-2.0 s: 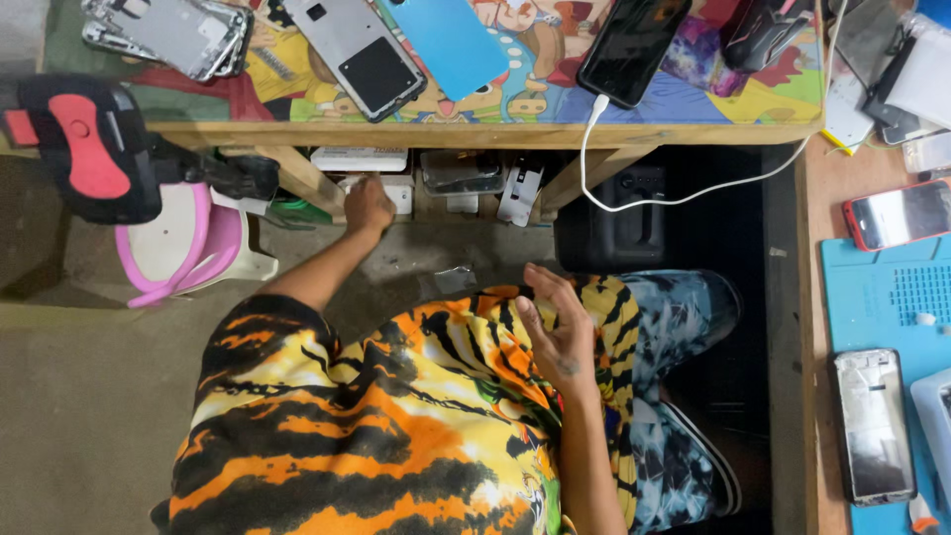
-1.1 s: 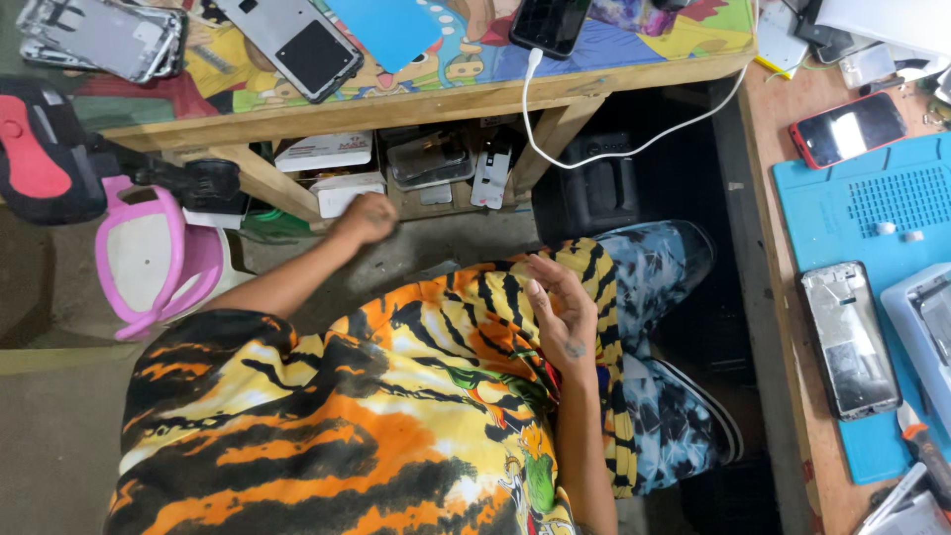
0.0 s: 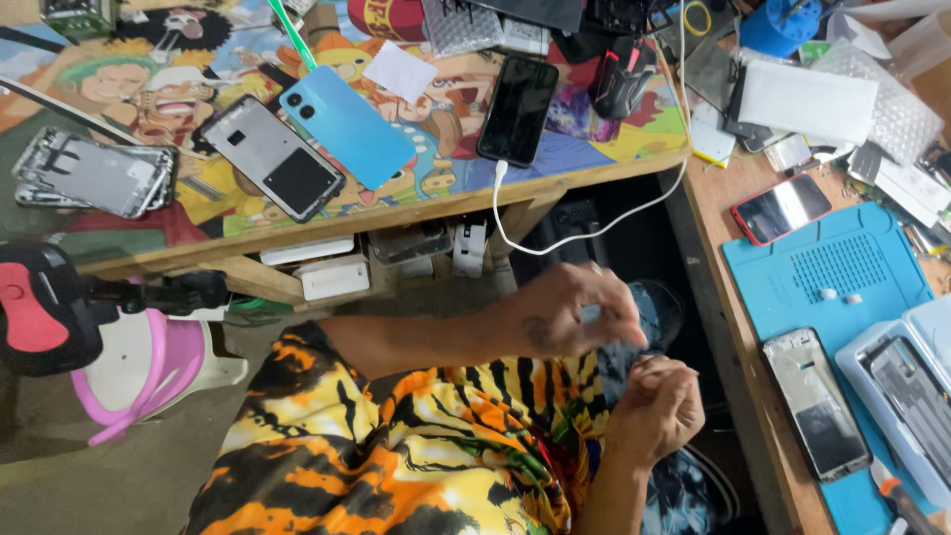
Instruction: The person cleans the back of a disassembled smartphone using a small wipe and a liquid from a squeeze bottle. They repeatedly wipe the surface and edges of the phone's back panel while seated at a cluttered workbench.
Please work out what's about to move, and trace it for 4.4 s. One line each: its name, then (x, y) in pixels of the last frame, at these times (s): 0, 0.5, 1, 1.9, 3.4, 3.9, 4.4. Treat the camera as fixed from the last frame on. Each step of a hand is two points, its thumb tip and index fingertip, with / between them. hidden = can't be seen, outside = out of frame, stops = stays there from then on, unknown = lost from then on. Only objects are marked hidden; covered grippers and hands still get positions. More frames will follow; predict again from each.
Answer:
flat white packet: (807, 101) (807, 101) (807, 101) (815, 114) (829, 201) stops
narrow green and white wipe sachet: hidden hidden hidden hidden hidden (921, 285) (817, 374)
square green and white sachet piece: hidden hidden hidden hidden hidden (946, 279) (854, 374)
left hand: (636, 347)/(634, 337) (691, 433)/(738, 369) (707, 371)/(735, 283) (807, 171)/(816, 144) unknown
right hand: (692, 379)/(654, 388) (723, 369)/(751, 322) (714, 381)/(729, 308) (822, 476)/(773, 444) (814, 439)/(781, 435) (909, 361)/(940, 350) (812, 395)/(812, 391)

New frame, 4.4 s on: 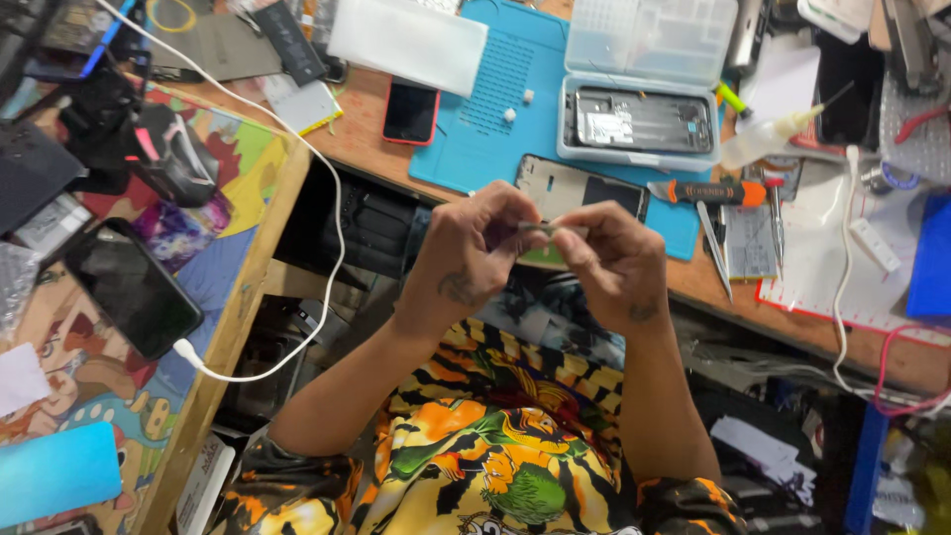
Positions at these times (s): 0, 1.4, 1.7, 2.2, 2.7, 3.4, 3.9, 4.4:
narrow green and white wipe sachet: (538, 250) (604, 293) (582, 286) (449, 126) stops
square green and white sachet piece: (547, 250) (752, 216) stops
small white wipe: hidden (626, 286) (663, 209) (633, 201) (611, 208) (596, 205) (613, 208) (632, 198)
left hand: (536, 233)/(534, 224) (600, 279)/(591, 274) (571, 274)/(583, 268) (516, 175)/(468, 81) (573, 221)/(542, 123) (568, 231)/(547, 132) (566, 233)/(545, 127) (536, 223)/(544, 125)
right hand: (563, 237)/(561, 229) (636, 283)/(639, 286) (673, 213)/(676, 205) (648, 198)/(658, 173) (617, 274)/(615, 203) (591, 275)/(602, 201) (598, 268)/(600, 212) (631, 258)/(625, 204)

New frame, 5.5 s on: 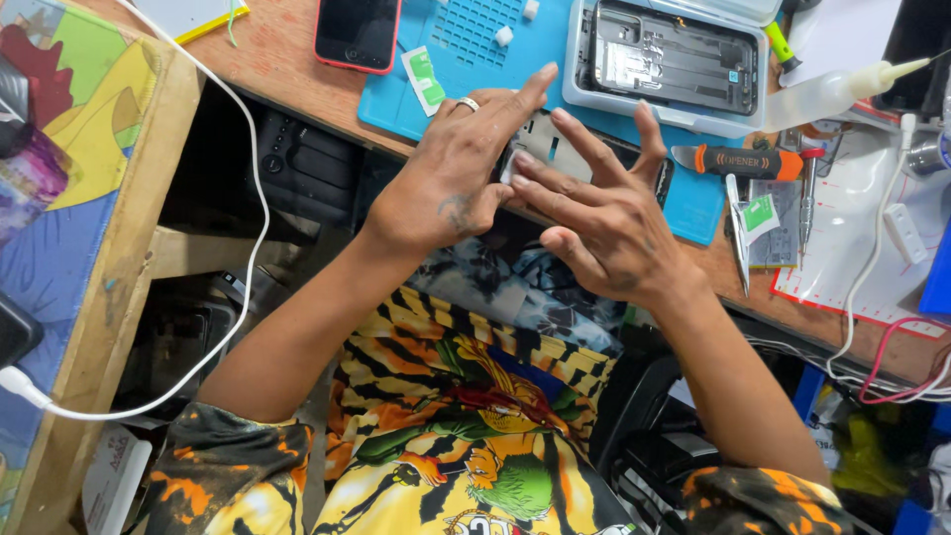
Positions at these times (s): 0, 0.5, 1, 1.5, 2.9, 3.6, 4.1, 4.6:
small white wipe: (516, 166) (528, 184) (519, 137) (524, 137) (595, 148) (639, 223) (658, 199) (611, 190)
silver and black phone panel: (585, 163) (589, 165) (588, 166) (590, 164) (589, 167) (601, 169) stops
left hand: (506, 195)/(545, 61) (528, 200)/(526, 36) (523, 194)/(528, 50) (527, 195)/(528, 54) (532, 201)/(535, 68) (535, 204)/(546, 72) (534, 203)/(546, 72) (535, 199)/(557, 67)
right hand: (545, 233)/(515, 186) (551, 247)/(530, 190) (514, 223)/(522, 151) (510, 224)/(519, 142) (571, 225)/(596, 152) (624, 256)/(646, 215) (703, 177)/(724, 168) (595, 273)/(619, 198)

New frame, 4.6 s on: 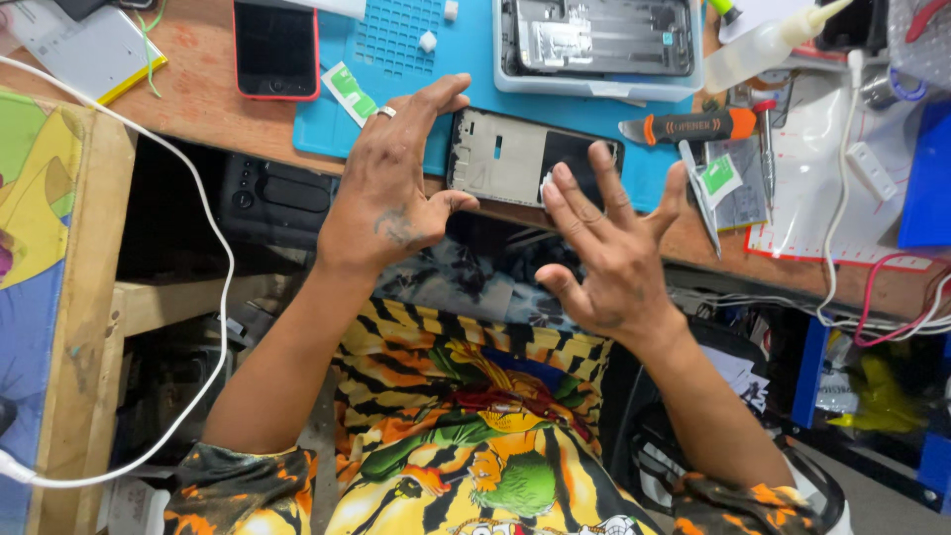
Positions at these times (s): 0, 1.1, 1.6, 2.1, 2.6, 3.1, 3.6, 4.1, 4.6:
small white wipe: (548, 184) (574, 164) (526, 168) (540, 188) (554, 181) (588, 196) (581, 249) (568, 276) (585, 230)
left hand: (475, 206)/(465, 76) (477, 202)/(466, 78) (479, 210)/(467, 76) (479, 210)/(467, 76) (482, 213)/(472, 86) (516, 197)/(515, 103) (579, 252)/(580, 235) (592, 243)/(577, 228) (570, 231)/(576, 150)
right hand: (546, 270)/(560, 189) (566, 230)/(593, 179) (500, 245)/(541, 168) (547, 235)/(568, 204) (568, 207)/(581, 197) (612, 192)/(609, 179) (598, 247)/(597, 242) (589, 258)/(589, 238) (602, 235)/(616, 210)

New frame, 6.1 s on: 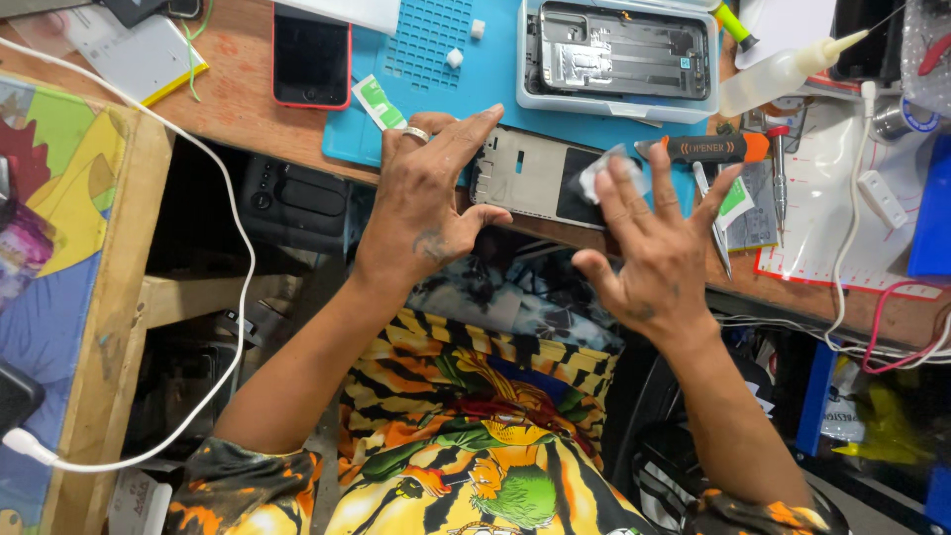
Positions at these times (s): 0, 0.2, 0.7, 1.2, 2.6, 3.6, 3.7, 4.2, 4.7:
small white wipe: (606, 175) (517, 160) (523, 159) (588, 162) (507, 145) (575, 170) stops
left hand: (513, 227)/(491, 107) (515, 222)/(498, 103) (515, 230)/(497, 99) (512, 223)/(488, 99) (510, 220)/(491, 91) (491, 113)/(494, 113) (489, 102)/(488, 103) (503, 132)/(499, 129) (484, 136)/(499, 119)
right hand: (561, 251)/(593, 166) (487, 263)/(522, 158) (483, 235)/(513, 149) (559, 235)/(585, 152) (483, 210)/(507, 136) (540, 228)/(571, 161) stops

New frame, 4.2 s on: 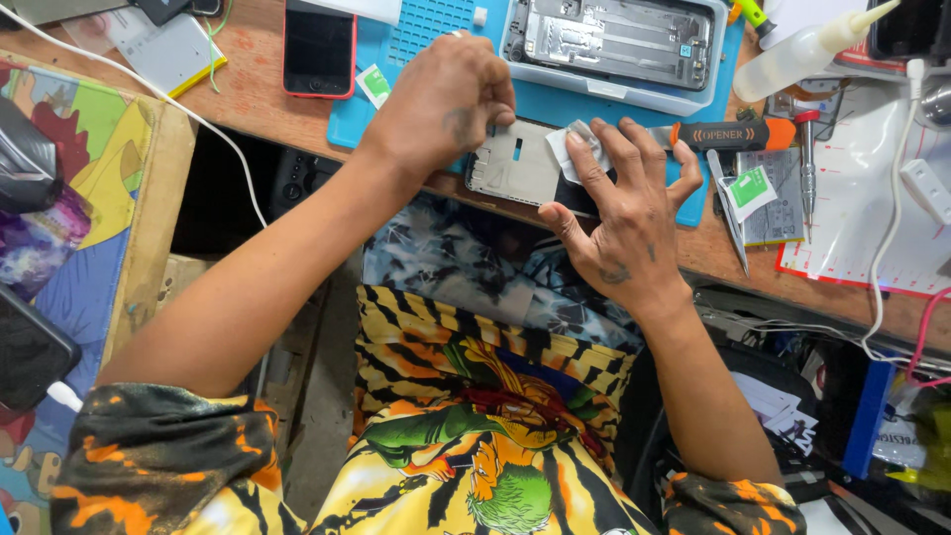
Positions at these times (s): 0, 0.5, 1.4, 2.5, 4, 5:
left hand: (504, 116)/(499, 112) (484, 121)/(497, 101) (480, 133)/(488, 123) (484, 112)/(493, 98) (482, 133)/(479, 122) (493, 95)/(490, 89)

